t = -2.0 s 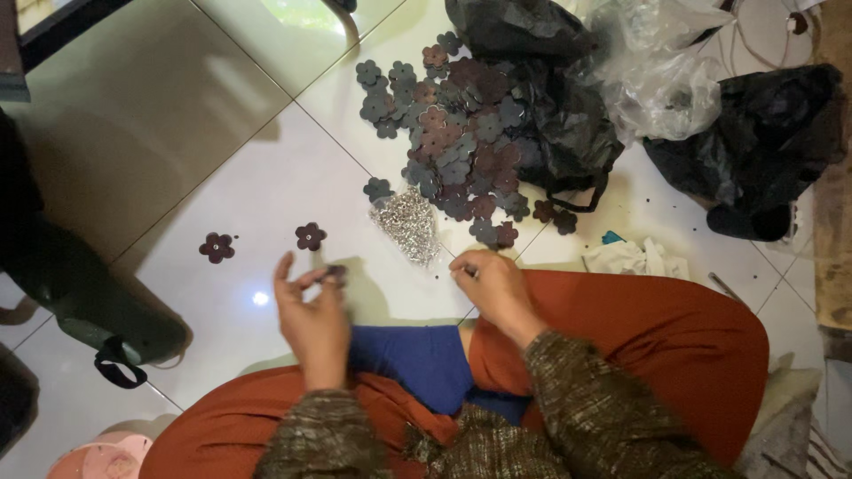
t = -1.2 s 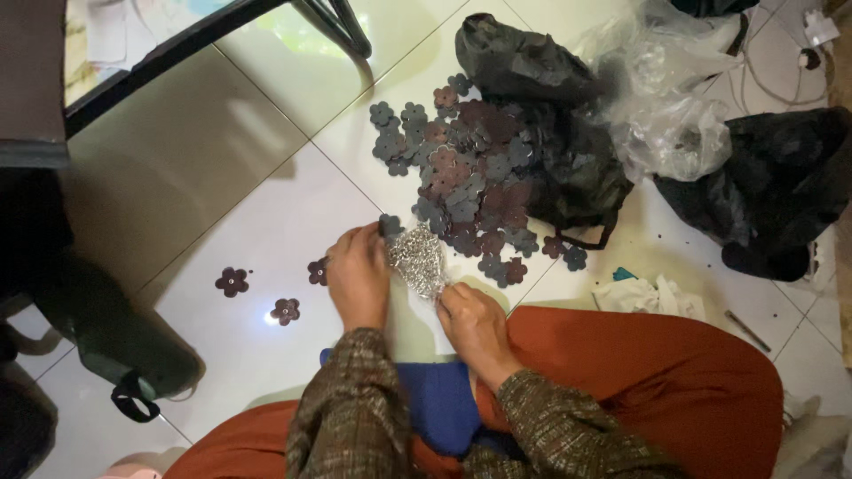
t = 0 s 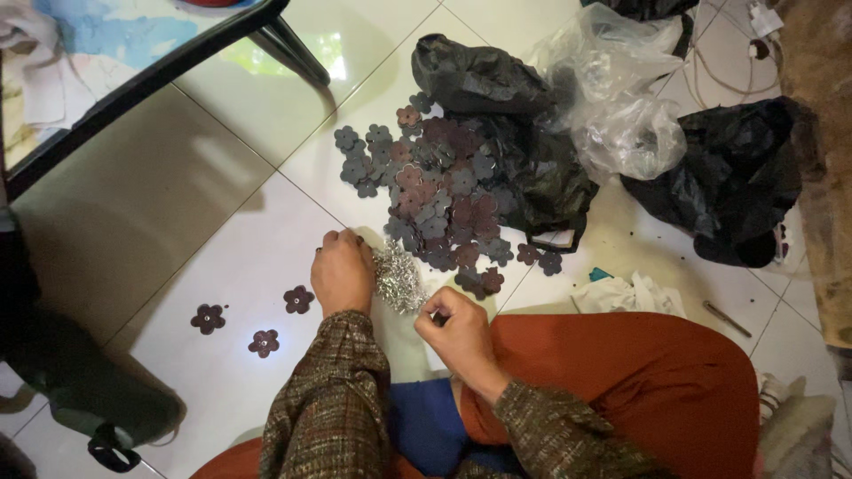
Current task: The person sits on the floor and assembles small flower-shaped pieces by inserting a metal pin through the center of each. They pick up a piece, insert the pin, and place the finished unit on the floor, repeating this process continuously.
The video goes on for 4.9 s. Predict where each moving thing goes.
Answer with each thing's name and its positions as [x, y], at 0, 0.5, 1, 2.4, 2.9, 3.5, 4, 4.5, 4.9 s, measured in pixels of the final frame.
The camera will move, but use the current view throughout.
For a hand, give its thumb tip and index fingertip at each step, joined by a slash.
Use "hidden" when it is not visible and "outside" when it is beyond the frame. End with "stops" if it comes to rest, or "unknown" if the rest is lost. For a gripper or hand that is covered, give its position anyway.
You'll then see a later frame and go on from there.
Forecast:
brown and gray flower piece: [359, 241] [380, 295] [406, 365] [427, 357] [420, 354] [318, 328] [296, 314] [306, 311] [307, 311]
left hand: [364, 244]/[353, 243] [355, 236]/[351, 234] [391, 373]/[393, 369] [423, 368]/[407, 340] [418, 364]/[386, 324] [322, 328]/[287, 314] [304, 317]/[273, 302] [310, 315]/[268, 300] [309, 312]/[268, 299]
right hand: [421, 316]/[428, 314] [452, 336]/[446, 326] [442, 373]/[433, 367] [436, 358]/[437, 340] [444, 352]/[430, 329] [467, 277]/[477, 256] [462, 273]/[476, 260] [465, 273]/[482, 254] [468, 272]/[481, 254]

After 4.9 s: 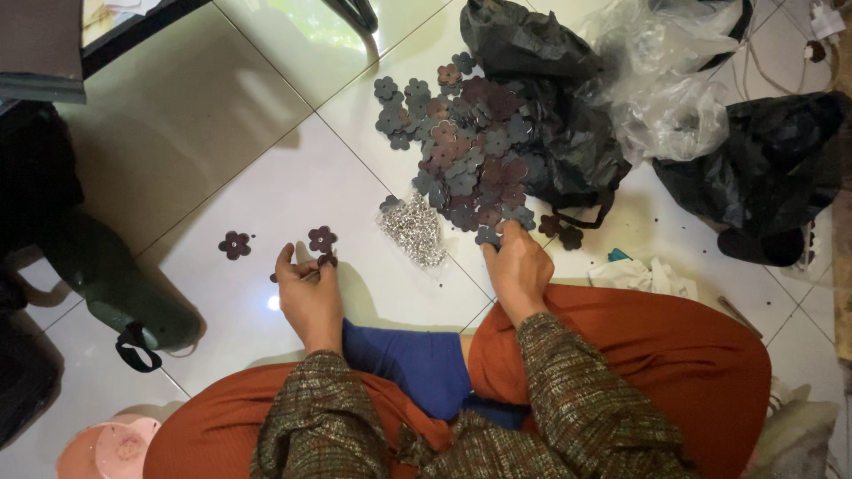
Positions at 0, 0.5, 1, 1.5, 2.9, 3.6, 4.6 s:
brown and gray flower piece: [273, 277] [273, 277] [273, 277] [273, 277] [287, 271] [309, 241] [305, 242]
brown and gray flower piece: [489, 237] [487, 240] [469, 246] [471, 245] [454, 278] [452, 278] [441, 279]
left hand: [327, 264]/[289, 247] [331, 267]/[290, 245] [328, 264]/[289, 245] [318, 239]/[299, 219] [299, 272]/[281, 272] [314, 250]/[298, 241] [403, 278]/[398, 279]
right hand: [486, 247]/[501, 231] [487, 246]/[497, 239] [470, 251]/[474, 243] [472, 253]/[476, 246] [459, 287]/[461, 275] [458, 286]/[458, 275] [447, 290]/[446, 281]

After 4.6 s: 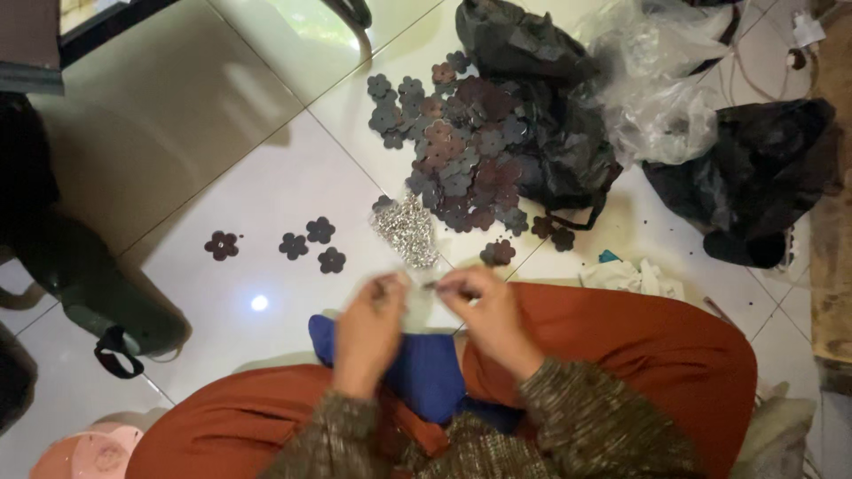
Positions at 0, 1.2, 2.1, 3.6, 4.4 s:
brown and gray flower piece: [434, 285] [401, 284] [400, 283] [419, 277] [425, 287]
left hand: [395, 283]/[389, 284] [397, 291]/[394, 272] [396, 294]/[391, 268] [415, 286]/[408, 259] [418, 294]/[416, 259]
right hand: [440, 295]/[438, 286] [438, 265]/[442, 259] [437, 264]/[442, 260] [432, 287]/[430, 254] [432, 291]/[437, 242]

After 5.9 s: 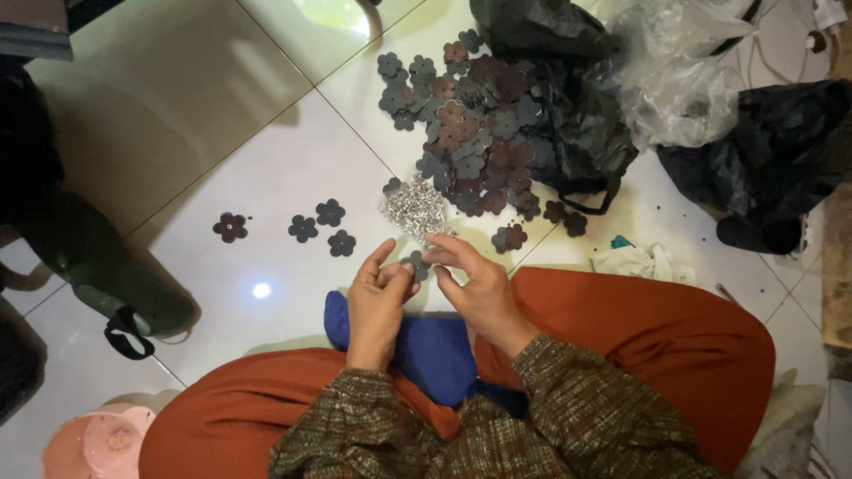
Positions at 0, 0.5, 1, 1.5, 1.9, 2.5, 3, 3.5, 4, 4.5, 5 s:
brown and gray flower piece: [415, 266] [283, 260] [267, 268] stops
brown and gray flower piece: [514, 237] [514, 237] [514, 237] [514, 237] [514, 237] [514, 237] [508, 242] [446, 283] [456, 277] [456, 281] [452, 284]
left hand: [409, 268]/[395, 244] [282, 269]/[247, 253] [276, 262]/[229, 256] [365, 249]/[345, 222] [379, 249]/[365, 226] [403, 262]/[394, 236] [453, 300]/[448, 281] [438, 280]/[442, 264] [448, 290]/[446, 265] stops
right hand: [434, 270]/[431, 231] [484, 236]/[489, 208] [440, 253]/[443, 246] [459, 248]/[458, 239] [441, 249]/[442, 238] [517, 236]/[518, 221] [507, 241]/[514, 232] [481, 295]/[477, 287] [463, 288]/[462, 278] [464, 289]/[460, 279] [467, 286]/[462, 258]

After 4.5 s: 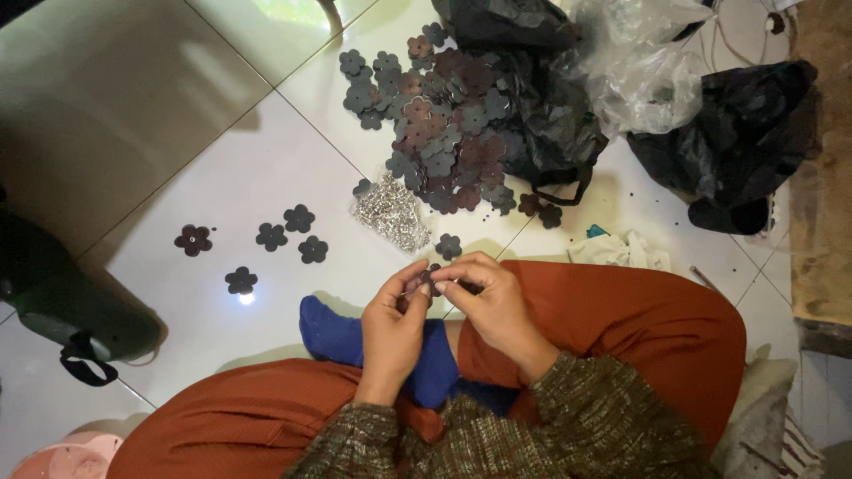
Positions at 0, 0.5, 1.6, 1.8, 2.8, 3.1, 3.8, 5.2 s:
brown and gray flower piece: [431, 279] [428, 283] [251, 258] [263, 246] [272, 258] stops
brown and gray flower piece: [449, 246] [449, 246] [446, 242] [446, 245] [435, 267] [437, 270] [415, 278] [396, 265]
left hand: [425, 287]/[424, 262] [429, 291]/[424, 261] [259, 264]/[246, 247] [257, 261]/[252, 247] [413, 290]/[402, 268] [413, 283]/[402, 263] [417, 282]/[409, 267] [394, 268]/[391, 253]
right hand: [442, 287]/[437, 277] [445, 284]/[440, 255] [444, 261]/[448, 231] [463, 246]/[462, 231] [434, 275]/[433, 251] [437, 275]/[438, 254] [429, 270]/[430, 269] [424, 250]/[420, 237]

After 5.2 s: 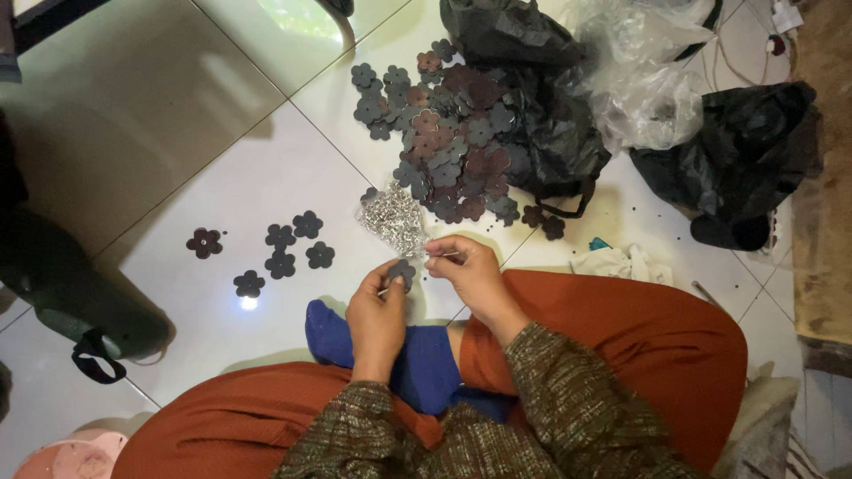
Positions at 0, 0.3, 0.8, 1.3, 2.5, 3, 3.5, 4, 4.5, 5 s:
brown and gray flower piece: [401, 274] [402, 274] [409, 272] [411, 272] [413, 271] [414, 272] [409, 280] [244, 259] [243, 251] [243, 250]
dark gray flower piece: [505, 210] [505, 210] [505, 210] [505, 210] [505, 210] [505, 210] [505, 210] [505, 210] [505, 204] [472, 218]
left hand: [399, 277]/[396, 262] [400, 278]/[397, 261] [406, 278]/[408, 262] [403, 276]/[391, 249] [410, 282]/[405, 245] [408, 282]/[393, 246] [395, 267]/[399, 254] [240, 260]/[225, 255] [237, 258]/[215, 243] [411, 306]/[404, 279]
right hand: [428, 260]/[425, 246] [432, 257]/[429, 246] [432, 273]/[429, 260] [427, 270]/[424, 248] [421, 276]/[424, 235] [423, 280]/[423, 235] [415, 276]/[400, 244] [452, 242]/[459, 210] [467, 223]/[472, 198] [474, 229]/[472, 221]

